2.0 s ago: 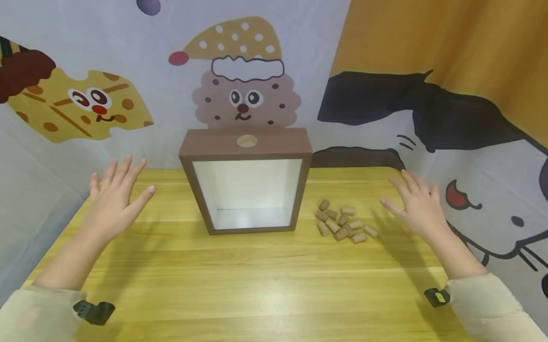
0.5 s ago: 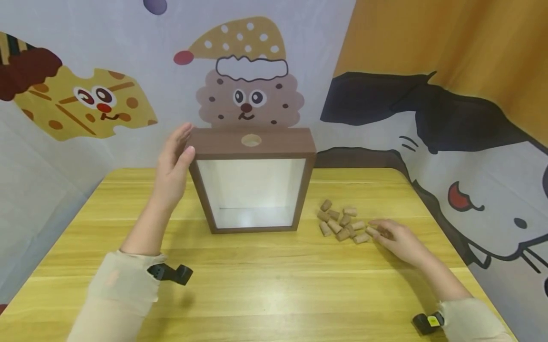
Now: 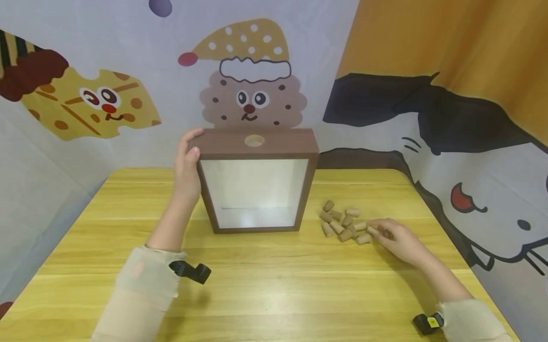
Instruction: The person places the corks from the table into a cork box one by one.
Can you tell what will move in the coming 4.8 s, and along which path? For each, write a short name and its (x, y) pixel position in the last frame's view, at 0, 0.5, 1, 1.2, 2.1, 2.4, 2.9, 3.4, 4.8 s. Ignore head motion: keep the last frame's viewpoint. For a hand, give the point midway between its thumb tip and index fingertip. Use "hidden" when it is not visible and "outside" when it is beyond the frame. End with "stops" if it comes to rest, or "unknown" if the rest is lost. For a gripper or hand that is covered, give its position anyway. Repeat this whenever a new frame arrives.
light tan cork: (373, 231) (371, 220) (357, 205) (351, 197) (305, 150) (287, 133) (261, 127) (253, 140) (241, 219)
right hand: (372, 230) (370, 219) (358, 204) (353, 197) (307, 150) (290, 133) (262, 126) (256, 135) (342, 204)

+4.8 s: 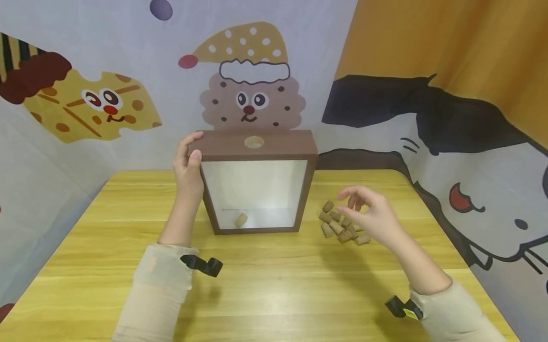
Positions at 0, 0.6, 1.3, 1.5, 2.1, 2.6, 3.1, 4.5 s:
light tan cork: (362, 239) (362, 239) (364, 238) (365, 234) (351, 222) (336, 206) (306, 174) (254, 136)
right hand: (341, 204) (366, 233) (365, 239) (366, 233) (356, 220) (337, 205) (309, 173) (253, 135)

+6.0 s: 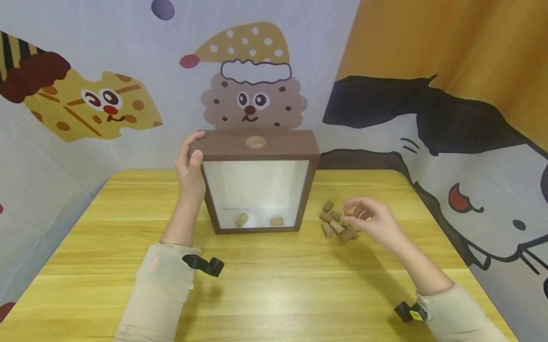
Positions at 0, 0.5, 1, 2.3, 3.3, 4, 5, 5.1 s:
light tan cork: hidden (358, 226) (359, 225) (338, 187) (271, 126) (258, 178) (282, 211) (282, 211)
right hand: (347, 213) (360, 223) (360, 226) (339, 190) (271, 126) (257, 134) (312, 187) (319, 196)

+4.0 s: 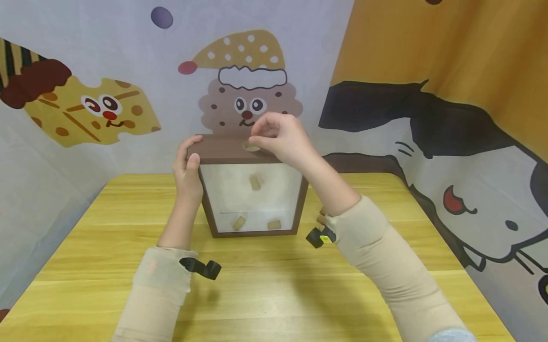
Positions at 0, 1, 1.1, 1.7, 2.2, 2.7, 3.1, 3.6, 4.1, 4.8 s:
light tan cork: (255, 181) (279, 214) stops
brown cork: (341, 238) (341, 238) (341, 238) (341, 238) (341, 238) (343, 238) (343, 239) (342, 237) (339, 222) (309, 178)
right hand: (253, 137) (307, 188) (315, 197) (339, 232) (343, 238) (344, 243) (344, 244) (343, 242) (339, 225) (309, 180)

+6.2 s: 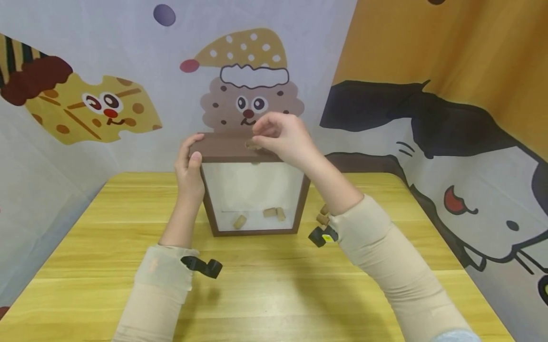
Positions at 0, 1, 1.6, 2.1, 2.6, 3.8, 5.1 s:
brown cork: (255, 161) (234, 213) stops
brown cork: (349, 232) (349, 232) (349, 232) (349, 232) (349, 231) (342, 215) (270, 131)
right hand: (255, 135) (326, 191) (354, 222) (356, 231) (352, 232) (346, 216) (273, 137)

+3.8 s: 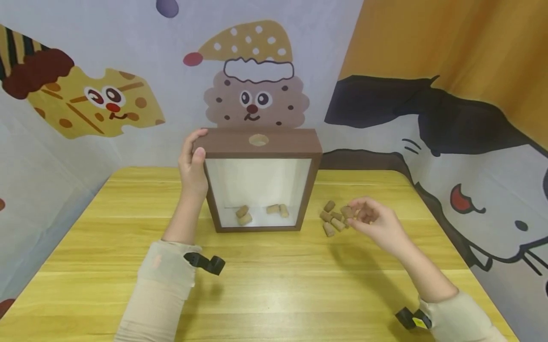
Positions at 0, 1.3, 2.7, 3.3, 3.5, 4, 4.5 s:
brown cork: (348, 213) (275, 127) (229, 219) stops
right hand: (351, 214) (278, 133) (283, 143) (319, 201) (324, 213) (329, 226) (328, 227)

